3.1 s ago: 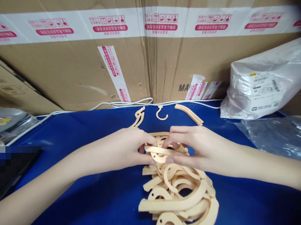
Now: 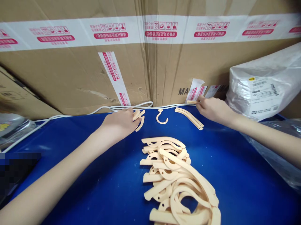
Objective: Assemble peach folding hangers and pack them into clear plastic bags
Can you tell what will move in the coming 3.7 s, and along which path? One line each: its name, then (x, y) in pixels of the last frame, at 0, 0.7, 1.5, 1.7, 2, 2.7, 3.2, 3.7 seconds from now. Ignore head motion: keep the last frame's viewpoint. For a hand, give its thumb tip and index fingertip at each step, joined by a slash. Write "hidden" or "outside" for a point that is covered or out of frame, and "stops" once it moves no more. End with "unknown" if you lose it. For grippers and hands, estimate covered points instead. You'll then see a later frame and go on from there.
peach folding hanger: (193, 102) (185, 100) (172, 97) (210, 115) (196, 114) (171, 101) (200, 98) (200, 115)
peach hanger hook: hidden hidden hidden (165, 101) (164, 121) stops
short peach hanger end piece: hidden hidden hidden hidden hidden (163, 109) (129, 120) (127, 121)
left hand: (143, 119)/(135, 121) (151, 99)/(145, 112) (164, 96)/(160, 110) (164, 104)/(164, 110) (167, 106)/(162, 112) (164, 101)/(168, 108) (134, 109)/(133, 113) (158, 152)/(155, 148)
right hand: (197, 103)/(198, 103) (175, 109)/(183, 107) (180, 100)/(179, 103) (181, 93)/(180, 103) (192, 91)/(193, 88) (181, 106)/(175, 106) (197, 96)/(197, 97) (199, 118)/(200, 120)

